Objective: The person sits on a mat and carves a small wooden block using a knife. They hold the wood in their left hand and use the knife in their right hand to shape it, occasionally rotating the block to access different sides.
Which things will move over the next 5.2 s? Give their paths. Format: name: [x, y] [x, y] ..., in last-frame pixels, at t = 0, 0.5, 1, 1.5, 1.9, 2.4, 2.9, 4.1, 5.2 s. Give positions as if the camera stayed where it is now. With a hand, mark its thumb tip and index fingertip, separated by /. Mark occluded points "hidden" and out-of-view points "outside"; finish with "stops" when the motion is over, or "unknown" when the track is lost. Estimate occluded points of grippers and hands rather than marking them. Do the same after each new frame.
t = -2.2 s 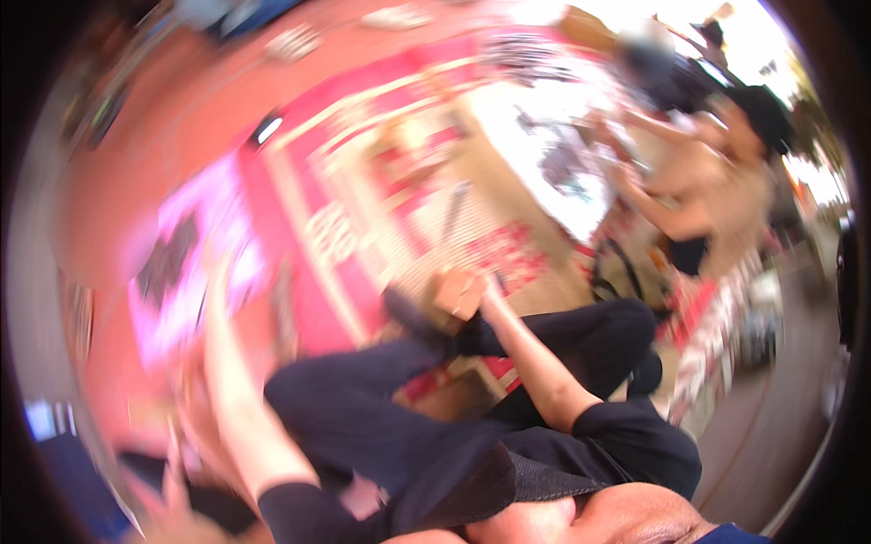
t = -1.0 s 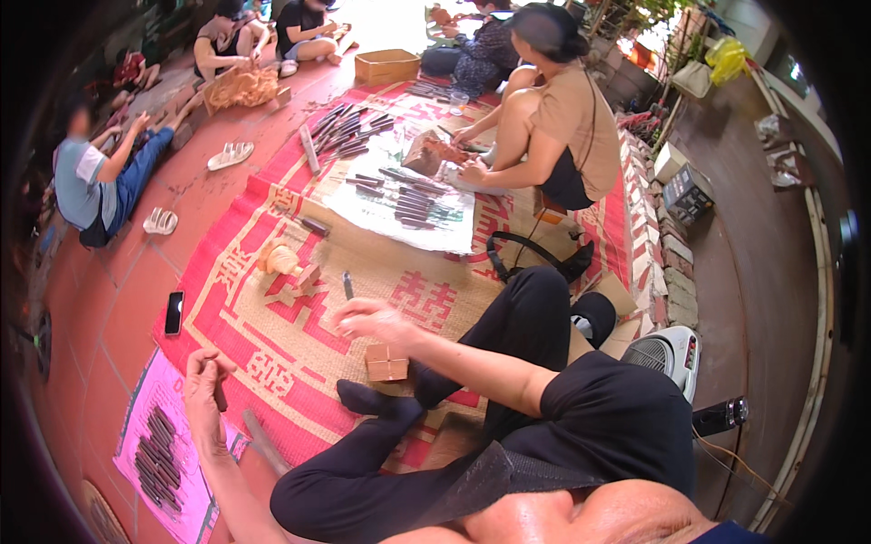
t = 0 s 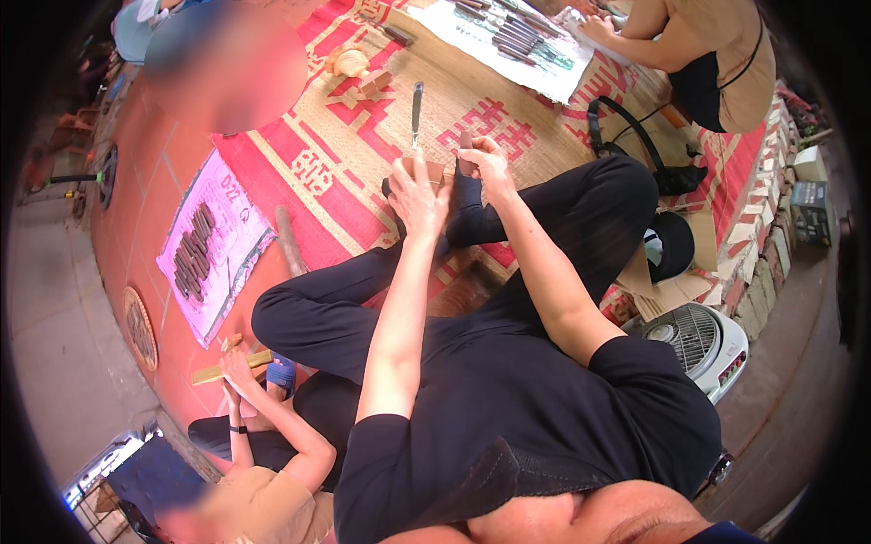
carved wooden figurine with square base: [419, 177] [408, 192] [406, 182] stops
small folded piece of sandpaper: [465, 141] [460, 159] [430, 171] [433, 179] [451, 160] [436, 177] stops
left hand: [447, 194]/[413, 153] [405, 218]/[366, 179] [406, 189]/[370, 157] stops
right hand: [463, 149]/[464, 147] [463, 170]/[461, 165] [438, 184]/[428, 177] [449, 190]/[432, 183] [457, 162]/[447, 159] [439, 184]/[437, 180] [427, 180]/[430, 174] stops

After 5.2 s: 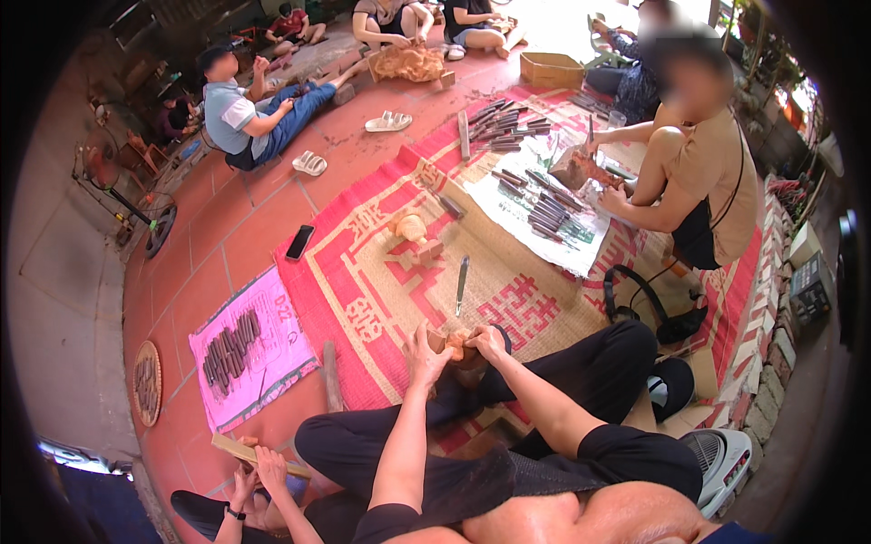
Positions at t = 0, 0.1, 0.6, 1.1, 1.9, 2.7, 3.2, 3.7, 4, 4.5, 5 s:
right hand: [466, 343]/[472, 340] [464, 343]/[470, 339] [467, 337]/[473, 334] [462, 340]/[468, 337] [465, 340]/[473, 335] [477, 327]/[483, 326] [475, 341]/[480, 332] [478, 335]/[482, 332] [474, 337]/[481, 335] [472, 336]/[480, 334] [478, 333]/[482, 331]

